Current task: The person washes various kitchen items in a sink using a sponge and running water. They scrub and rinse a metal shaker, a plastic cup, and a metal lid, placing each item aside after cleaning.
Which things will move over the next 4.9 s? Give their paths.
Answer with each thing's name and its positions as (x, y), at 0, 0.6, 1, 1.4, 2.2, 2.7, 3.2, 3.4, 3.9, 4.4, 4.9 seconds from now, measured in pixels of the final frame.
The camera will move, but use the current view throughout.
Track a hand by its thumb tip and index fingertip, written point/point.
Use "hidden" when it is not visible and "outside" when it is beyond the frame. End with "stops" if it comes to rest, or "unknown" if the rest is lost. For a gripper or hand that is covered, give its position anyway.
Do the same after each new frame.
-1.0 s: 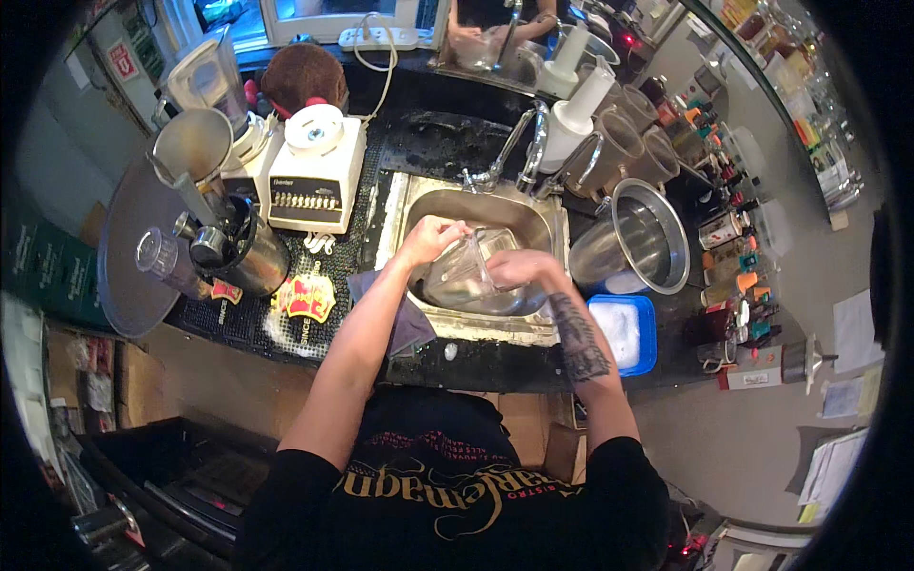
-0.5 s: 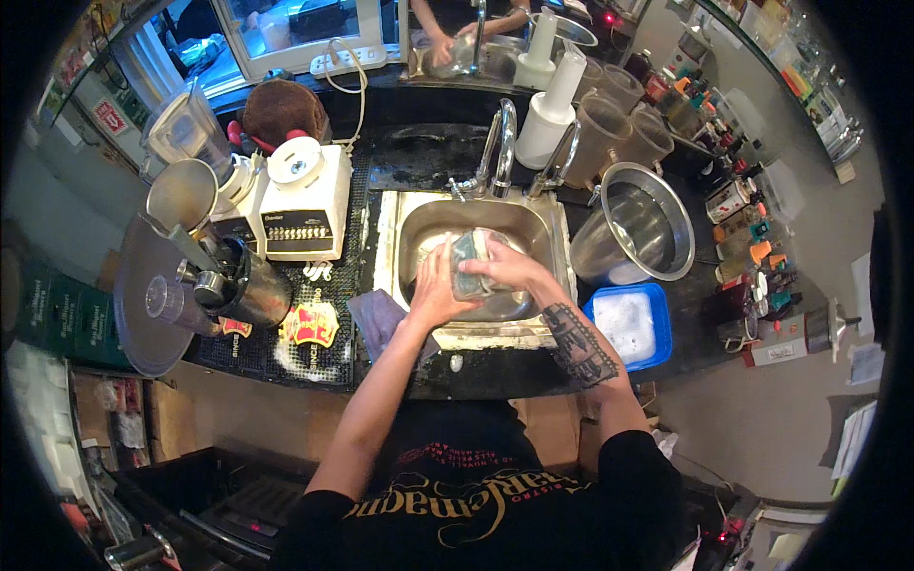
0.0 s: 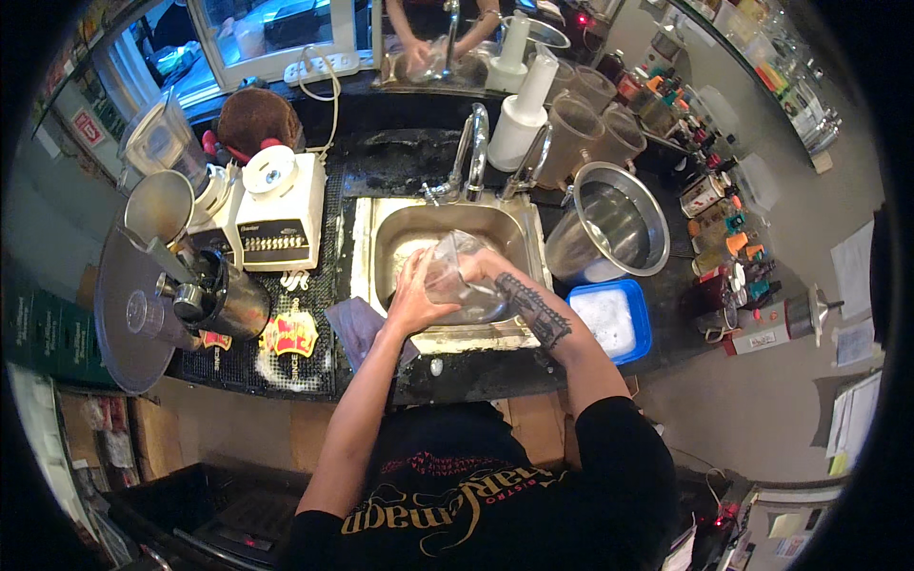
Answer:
clear plastic blender jar: (466, 277) (455, 275) (449, 261) (440, 271) (445, 259) (449, 268) (423, 286) (411, 282) (428, 286) (428, 277) (434, 253)
yellow and green sponge: (450, 247) (460, 238) (468, 231) (447, 228) (441, 291) (490, 225) (460, 264) (460, 267) (448, 238) (426, 206) (517, 240)
left hand: (454, 308)/(425, 247) (459, 310)/(420, 244) (451, 288)/(427, 267) (423, 263)/(424, 276) (403, 254)/(413, 258) (407, 257)/(418, 266) (372, 245)/(405, 254) (391, 268)/(402, 273) (413, 259)/(421, 248) (403, 236)/(410, 222) (382, 208)/(396, 208)
right hand: (444, 279)/(435, 282) (474, 285)/(458, 286) (460, 220)/(453, 230) (447, 235)/(451, 215) (455, 303)/(441, 304) (495, 239)/(489, 236) (458, 265)/(457, 264) (447, 289)/(454, 266) (458, 245)/(452, 235) (415, 221)/(421, 213) (502, 251)/(513, 231)

